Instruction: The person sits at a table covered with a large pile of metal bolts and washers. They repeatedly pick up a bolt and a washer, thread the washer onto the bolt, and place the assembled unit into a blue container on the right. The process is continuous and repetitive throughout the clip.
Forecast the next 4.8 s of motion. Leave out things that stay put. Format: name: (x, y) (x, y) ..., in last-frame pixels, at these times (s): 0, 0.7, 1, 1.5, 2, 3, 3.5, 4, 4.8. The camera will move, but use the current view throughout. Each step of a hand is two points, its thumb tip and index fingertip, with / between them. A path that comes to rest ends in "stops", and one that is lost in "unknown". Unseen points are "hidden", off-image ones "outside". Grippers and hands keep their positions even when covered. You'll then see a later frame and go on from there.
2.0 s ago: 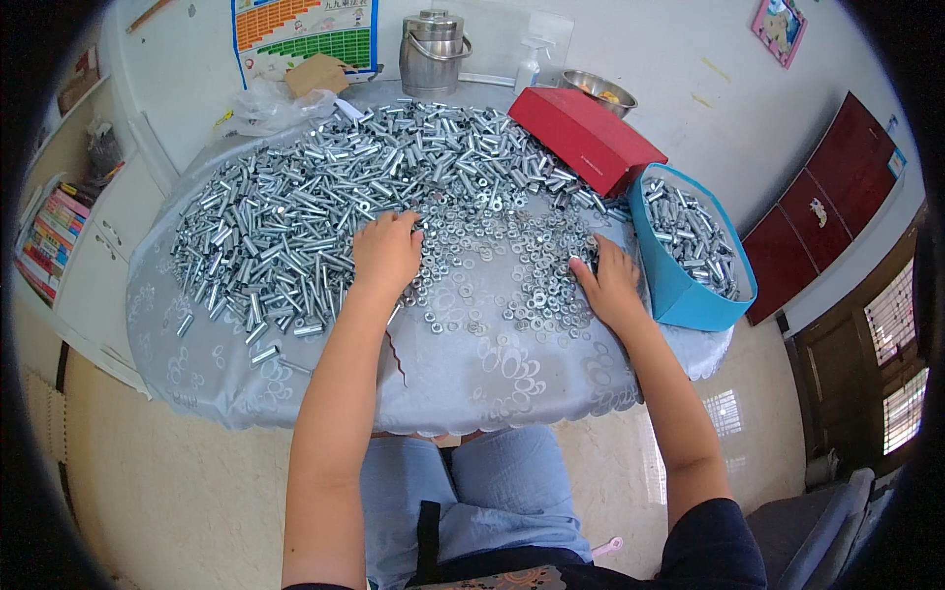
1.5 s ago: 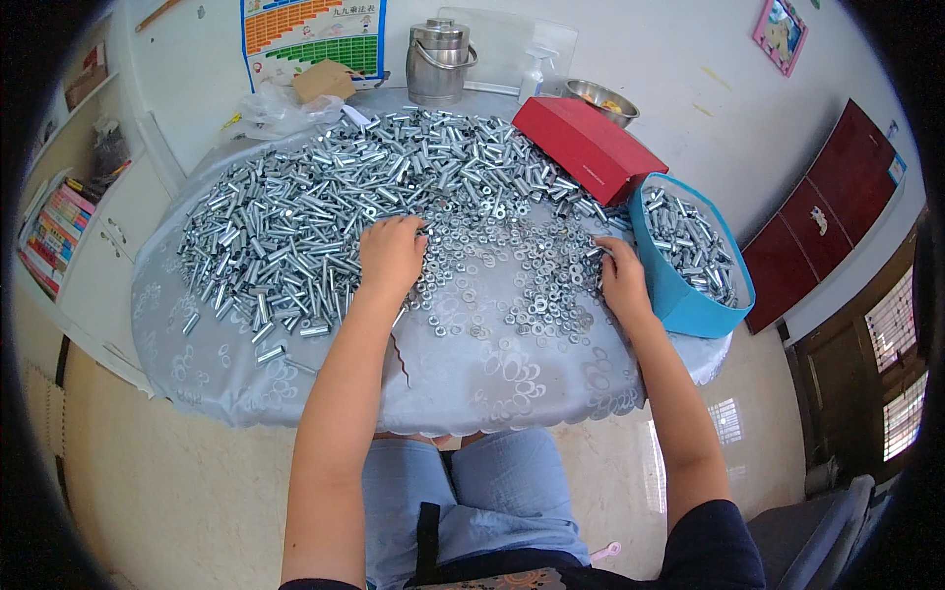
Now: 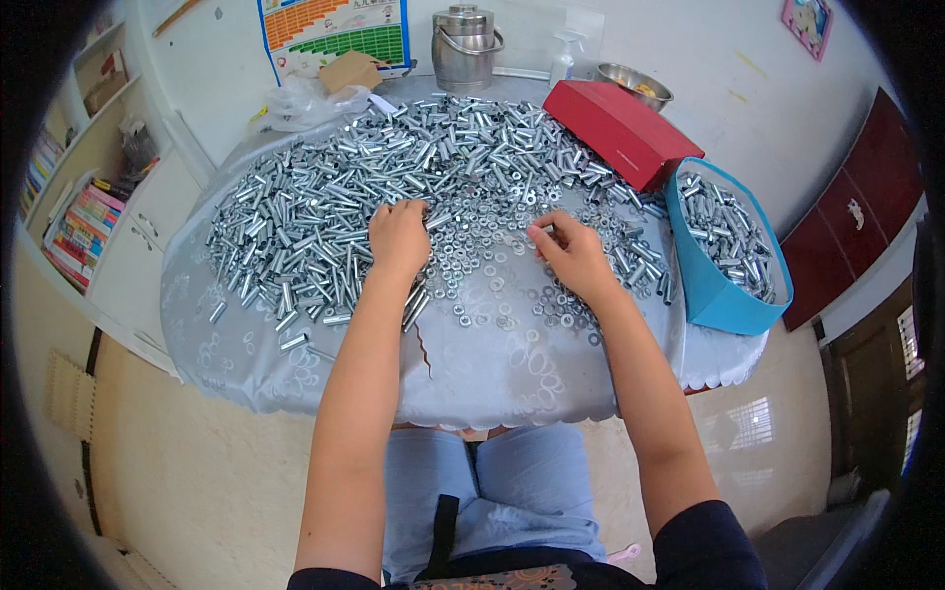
silver metal sleeve: (548, 229) (544, 231) (543, 230) (535, 229) (531, 232) (520, 240) (512, 236) (515, 239) (520, 219)
silver threaded bolt: hidden hidden (437, 199) (500, 210) (496, 223) (506, 229) (509, 231) (514, 226) (523, 216)
left hand: (410, 226)/(422, 207) (408, 221)/(407, 207) (450, 203)/(444, 188) (500, 216)/(502, 200) (508, 225)/(510, 221) (507, 228)/(509, 223) (506, 230)/(510, 226) (508, 208)/(525, 239) (515, 206)/(514, 245)
right hand: (532, 233)/(537, 232) (528, 237)/(533, 235) (530, 237)/(533, 230) (526, 235)/(528, 223) (523, 241)/(522, 225) (525, 233)/(514, 239) (520, 239)/(518, 227) (503, 252)/(505, 230) (537, 217)/(531, 207)

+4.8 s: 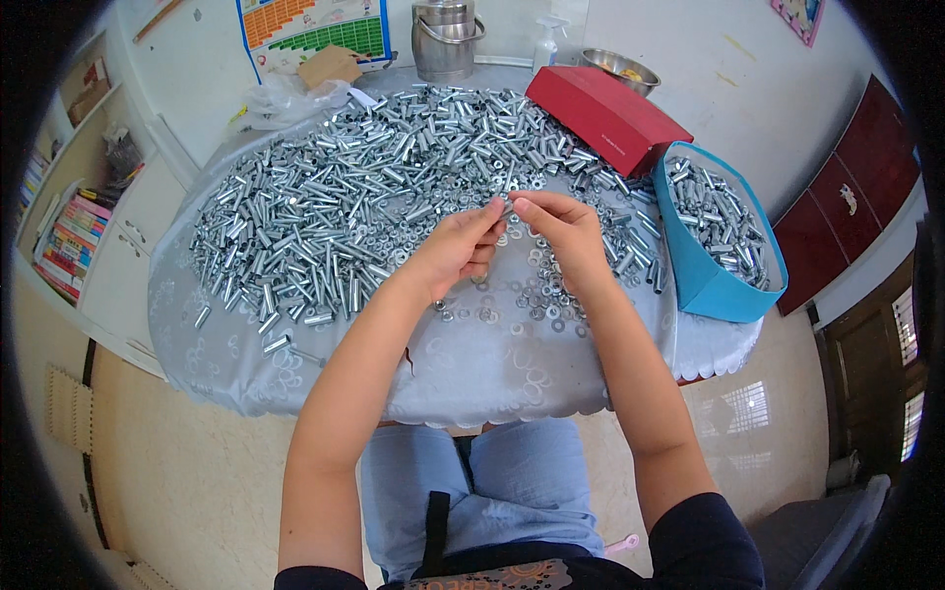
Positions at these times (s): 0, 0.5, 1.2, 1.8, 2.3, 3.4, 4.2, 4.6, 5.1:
silver metal sleeve: (502, 208) (462, 188) (497, 212) (488, 211) (452, 206) (488, 213) (489, 218) (486, 216) (478, 212)
silver threaded bolt: (505, 205) (466, 183) (503, 210) (491, 209) (455, 201) (494, 210) (494, 215) (491, 213) (481, 211)
flat metal washer: hidden (481, 270) (514, 209) (495, 206) (458, 198) (498, 207) (499, 213) (496, 210) (488, 207)
small metal lock washer: hidden hidden hidden hidden (496, 230) (510, 201) (507, 203) (500, 207) (486, 207)
left hand: (496, 195)/(496, 235) (450, 175)/(452, 215) (489, 195)/(476, 235) (482, 191)/(473, 232) (451, 196)/(439, 228) (474, 193)/(467, 236) (478, 200)/(471, 239) (474, 198)/(469, 236) (468, 196)/(458, 235)
right hand: (519, 205)/(513, 195) (488, 284)/(488, 267) (524, 212)/(518, 203) (507, 223)/(502, 197) (505, 239)/(500, 219) (519, 207)/(516, 197) (517, 211)/(515, 198) (511, 217)/(506, 201) (500, 218)/(490, 203)

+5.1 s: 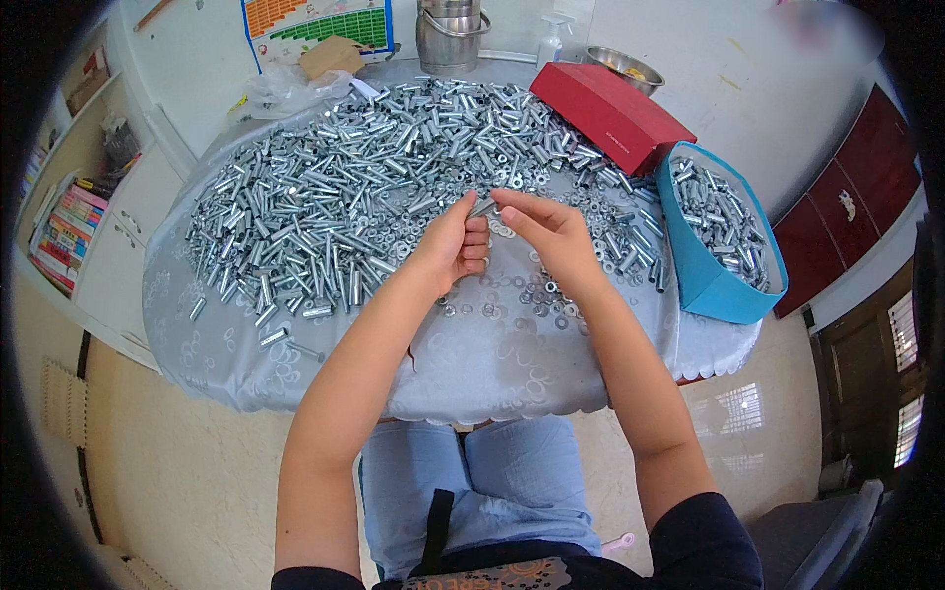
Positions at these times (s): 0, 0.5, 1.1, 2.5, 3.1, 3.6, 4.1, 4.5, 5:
silver metal sleeve: (483, 206) (475, 202) (471, 205) (487, 207) (490, 210) (491, 209) (496, 213) (496, 215) (500, 223)
silver threaded bolt: (486, 205) (481, 199) (475, 202) (493, 206) (496, 209) (497, 208) (502, 213) (502, 215) (505, 223)
flat metal washer: (492, 201) (484, 197) hidden (500, 205) (502, 207) (503, 206) (509, 211) hidden hidden
small hex nut: hidden hidden (506, 228) (508, 205) (517, 198) (512, 203) (517, 210) (514, 213) (517, 220)
left hand: (472, 190)/(462, 229) (468, 188)/(455, 225) (466, 191)/(454, 224) (475, 190)/(466, 227) (479, 193)/(469, 229) (475, 187)/(470, 227) (484, 187)/(471, 230) (482, 190)/(468, 229) (491, 196)/(480, 236)
right hand: (506, 213)/(496, 197) (533, 208)/(525, 203) (516, 236)/(511, 225) (510, 219)/(507, 202) (521, 209)/(517, 191) (517, 214)/(514, 196) (512, 220)/(516, 224) (510, 218)/(516, 212) (515, 216)/(519, 233)

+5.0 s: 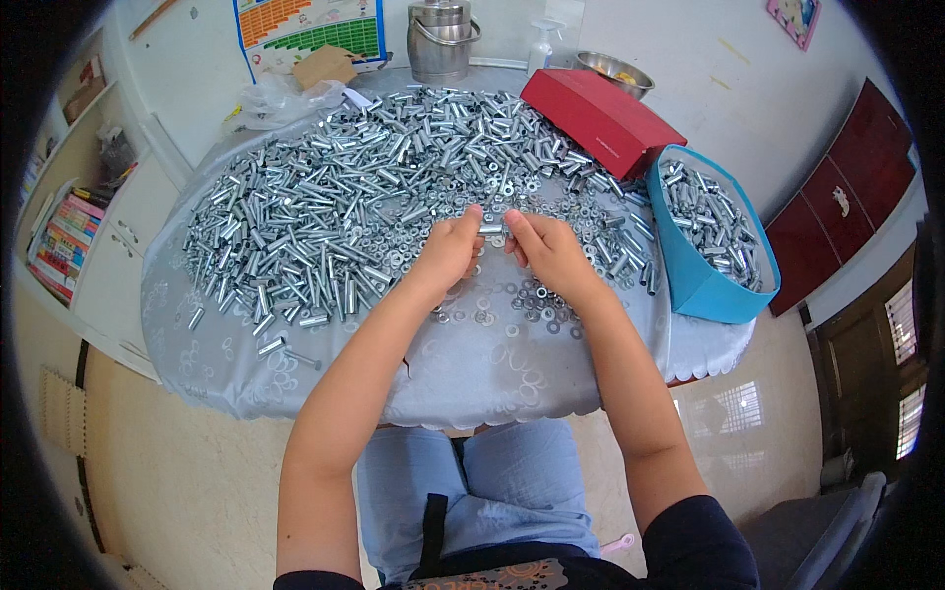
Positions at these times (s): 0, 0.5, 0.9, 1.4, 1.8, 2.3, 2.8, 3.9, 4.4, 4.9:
silver metal sleeve: (490, 230) (483, 229) (488, 233) (486, 229) (488, 235) (492, 233) (490, 231) (553, 183) hidden hidden
silver threaded bolt: (495, 230) (490, 229) (491, 233) (492, 229) (491, 235) (498, 233) (493, 231) (550, 183) hidden hidden
left hand: (480, 204)/(470, 243) (471, 202)/(476, 245) (473, 202)/(476, 247) (477, 204)/(471, 241) (475, 204)/(476, 249) (484, 205)/(474, 244) (476, 202)/(471, 250) (443, 188)/(462, 234) (443, 182)/(456, 232) (447, 188)/(439, 219)
right hand: (504, 223)/(509, 239) (496, 232)/(500, 252) (497, 238)/(500, 257) (494, 236)/(498, 237) (497, 243)/(504, 261) (496, 235)/(504, 253) (502, 228)/(509, 250) (575, 181)/(580, 217) (649, 167)/(632, 183) (587, 240)/(598, 219)

